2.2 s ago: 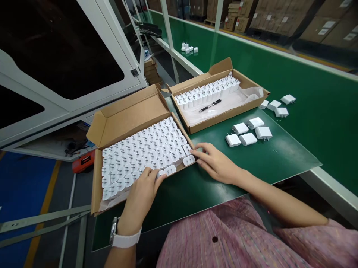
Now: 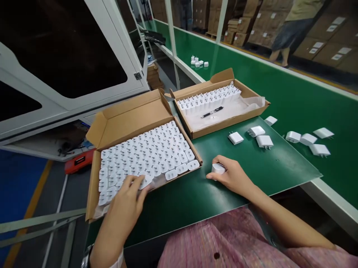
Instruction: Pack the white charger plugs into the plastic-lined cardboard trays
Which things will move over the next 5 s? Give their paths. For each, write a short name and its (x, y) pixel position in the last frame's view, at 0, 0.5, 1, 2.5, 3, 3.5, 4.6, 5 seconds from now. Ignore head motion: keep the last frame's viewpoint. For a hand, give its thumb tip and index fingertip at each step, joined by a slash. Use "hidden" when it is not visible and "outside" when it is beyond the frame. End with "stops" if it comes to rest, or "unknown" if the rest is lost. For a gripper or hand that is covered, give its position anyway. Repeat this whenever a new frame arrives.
white charger plug: (145, 181) (162, 182) stops
white charger plug: (219, 168) (210, 175) (177, 187) (150, 191) stops
white charger plug: (235, 138) (235, 138) (235, 138) (116, 207) hidden hidden (138, 197) (138, 197)
white charger plug: (257, 131) (257, 131) (257, 131) (241, 137) (237, 146) (96, 214) (99, 220) (103, 215)
white charger plug: (265, 141) (265, 141) (265, 141) hidden (243, 144) (126, 216) (125, 204) (125, 204)
left hand: (148, 184)/(149, 176) (194, 191)/(187, 177) (175, 192)/(177, 184) (125, 210)/(120, 200) (151, 207)/(147, 193) (97, 223)/(99, 208) (106, 212)/(112, 209) (98, 198)/(103, 199)
right hand: (207, 174)/(216, 169) (205, 182)/(210, 169) (233, 156)/(231, 147) (239, 139)/(241, 131) (226, 150)/(232, 137) (128, 224)/(104, 214) (129, 208)/(123, 208) (136, 206)/(123, 202)

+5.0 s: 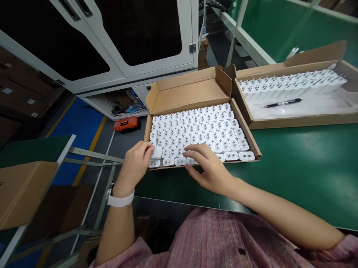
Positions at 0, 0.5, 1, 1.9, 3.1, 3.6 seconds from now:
white charger plug: (157, 153) (159, 151) (210, 178) (211, 186) (154, 149) hidden
left hand: (154, 147)/(155, 150) (160, 151)/(158, 149) (198, 175)/(205, 169) (216, 194)/(213, 175) (159, 146)/(154, 145) (151, 143)/(146, 145)
right hand: (188, 164)/(180, 156) (191, 167)/(184, 151) (202, 197)/(197, 163) (214, 208)/(209, 170) (221, 169)/(229, 143) (251, 137)/(251, 134)

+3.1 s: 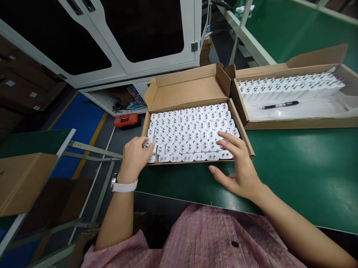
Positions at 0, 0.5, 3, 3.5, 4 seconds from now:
cardboard tray full of chargers: (193, 132) (190, 133) (194, 170) (179, 158) (162, 177)
left hand: (154, 143)/(150, 142) (147, 139)/(143, 142) unknown
right hand: (212, 167)/(219, 141) (244, 137)/(245, 134) (272, 203)/(263, 180) (256, 210)/(245, 167) unknown

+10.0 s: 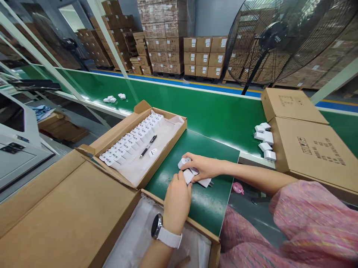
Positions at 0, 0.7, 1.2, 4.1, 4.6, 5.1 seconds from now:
white charger plug: hidden hidden hidden (218, 173) (213, 165) (213, 165)
right hand: (194, 181)/(180, 170) (208, 168)/(198, 163) (189, 164)/(177, 164) (221, 178)/(217, 173) (218, 165)/(214, 150) (266, 143)/(260, 133)

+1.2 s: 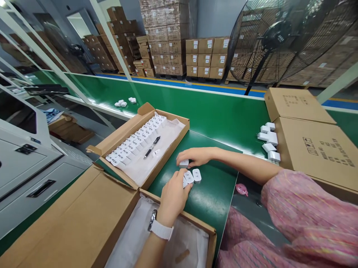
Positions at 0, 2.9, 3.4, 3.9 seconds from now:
white charger plug: hidden (221, 174) (216, 166) (216, 166)
right hand: (192, 164)/(180, 164) (224, 178)/(220, 174) (220, 166)/(217, 151) (270, 144)/(264, 133)

